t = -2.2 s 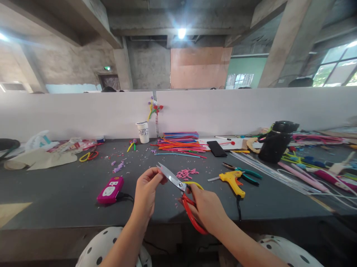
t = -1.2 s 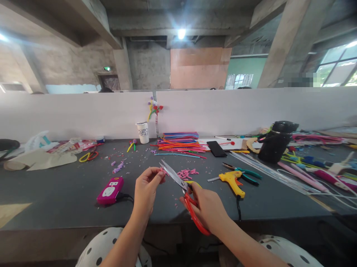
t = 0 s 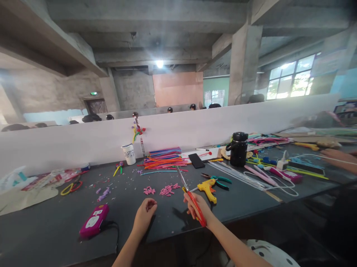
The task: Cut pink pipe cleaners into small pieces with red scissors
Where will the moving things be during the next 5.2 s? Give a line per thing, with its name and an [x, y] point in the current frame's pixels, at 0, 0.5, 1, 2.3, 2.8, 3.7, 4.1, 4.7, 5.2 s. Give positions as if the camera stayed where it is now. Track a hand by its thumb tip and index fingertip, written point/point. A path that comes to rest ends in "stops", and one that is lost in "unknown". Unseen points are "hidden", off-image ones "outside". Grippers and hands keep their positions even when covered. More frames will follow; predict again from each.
scissors with red and yellow handles: [189, 194] [193, 187] [194, 186] [192, 186] [171, 187] [168, 193] [166, 201] [168, 204] [168, 204]
small pink pipe cleaner piece: hidden hidden hidden [158, 196] [159, 194] [153, 191] [150, 189] stops
left hand: [156, 205]/[156, 204] [148, 196]/[152, 195] [149, 192]/[152, 194] [159, 195]/[158, 195] [160, 193]/[159, 195] [165, 204]/[167, 203] [152, 189]/[152, 192] stops
right hand: [185, 191]/[186, 202] [186, 189]/[190, 201] [187, 190]/[188, 199] [184, 190]/[187, 199] [167, 194]/[173, 195] [168, 202]/[169, 202] [165, 211]/[168, 201] [167, 213]/[172, 207] [168, 211]/[173, 209]

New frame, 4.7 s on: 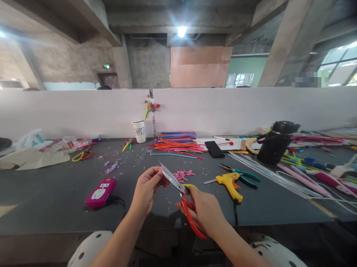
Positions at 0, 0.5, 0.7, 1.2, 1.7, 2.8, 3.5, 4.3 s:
scissors with red and yellow handles: [182, 192] [182, 192] [182, 192] [182, 192] [182, 192] [190, 178] [183, 188] [182, 192]
left hand: [164, 172]/[164, 176] [164, 172]/[165, 174] [163, 172]/[165, 175] [163, 171]/[164, 174] [161, 170]/[163, 173] [184, 196]/[186, 197] [168, 174]/[168, 176] [164, 173]/[165, 175]
right hand: [181, 202]/[186, 195] [181, 200]/[187, 198] [181, 200]/[187, 198] [181, 200]/[187, 200] [181, 199]/[188, 200] [185, 187]/[187, 190] [179, 197]/[185, 197] [183, 200]/[188, 198]

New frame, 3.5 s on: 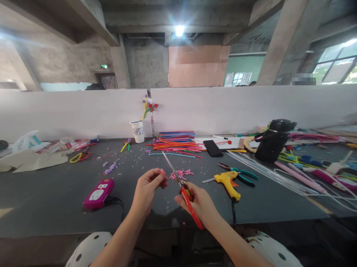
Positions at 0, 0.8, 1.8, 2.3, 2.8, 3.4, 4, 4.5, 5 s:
scissors with red and yellow handles: [181, 187] [181, 192] [180, 191] [186, 182] [187, 180] [181, 187] [180, 191] stops
small pink pipe cleaner piece: [162, 172] [159, 172] [158, 171] [175, 183] [168, 177] [160, 171] [158, 172] stops
left hand: [165, 174]/[165, 176] [162, 172]/[163, 175] [160, 172]/[161, 174] [176, 184]/[176, 186] [183, 196]/[184, 196] [161, 172]/[161, 174] stops
right hand: [177, 197]/[183, 196] [181, 199]/[186, 198] [179, 199]/[185, 198] [181, 190]/[184, 194] [183, 192]/[186, 193] [177, 200]/[182, 194] stops

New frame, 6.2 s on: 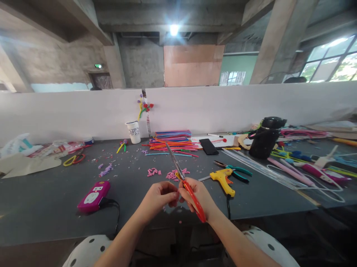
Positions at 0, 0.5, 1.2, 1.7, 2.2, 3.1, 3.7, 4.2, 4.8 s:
scissors with red and yellow handles: [182, 179] [181, 181] [177, 188] [176, 188] [177, 189] [185, 178] [183, 177] [183, 178] [187, 180]
small pink pipe cleaner piece: [160, 174] [162, 175] [153, 173] [153, 173] [153, 173] [166, 177] [165, 176] [165, 175] [163, 172]
left hand: [179, 195]/[180, 196] [164, 176]/[164, 179] [156, 174]/[157, 177] [156, 173]/[157, 177] [156, 173]/[156, 176] [168, 179]/[169, 184] [179, 193]/[179, 195] [166, 177]/[167, 181] [164, 176]/[163, 180]
right hand: [179, 190]/[181, 192] [175, 192]/[179, 190] [176, 197]/[182, 194] [175, 197]/[182, 195] [176, 197]/[182, 195] [178, 187]/[182, 190] stops

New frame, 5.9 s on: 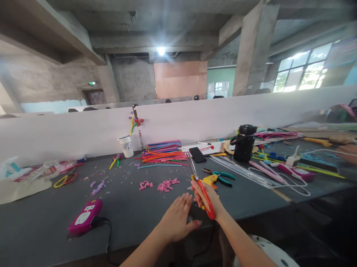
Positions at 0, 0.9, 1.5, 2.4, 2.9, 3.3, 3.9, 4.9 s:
scissors with red and yellow handles: [197, 179] [204, 182] [201, 188] [198, 185] [184, 191] [185, 193] [186, 192] [167, 164]
left hand: [198, 224]/[193, 198] [175, 199]/[193, 203] [160, 213]/[182, 208] [160, 229]/[165, 207] [138, 192]/[139, 188] [141, 187]/[143, 189] [143, 186]/[146, 184] [157, 171]/[154, 172]
right hand: [191, 180]/[194, 190] [199, 186]/[202, 192] [196, 203]/[197, 200] [201, 196]/[198, 190] [187, 198]/[188, 194] [187, 200]/[189, 199] [187, 200]/[189, 199] [161, 172]/[165, 172]

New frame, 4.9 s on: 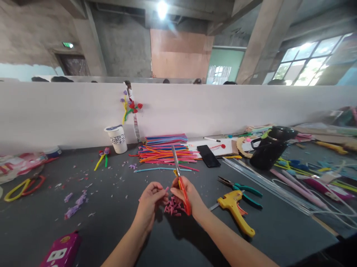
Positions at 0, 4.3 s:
scissors with red and yellow handles: [179, 177] outside
small pink pipe cleaner piece: [168, 190] outside
left hand: [166, 189]/[161, 189] outside
right hand: [172, 190]/[175, 187] outside

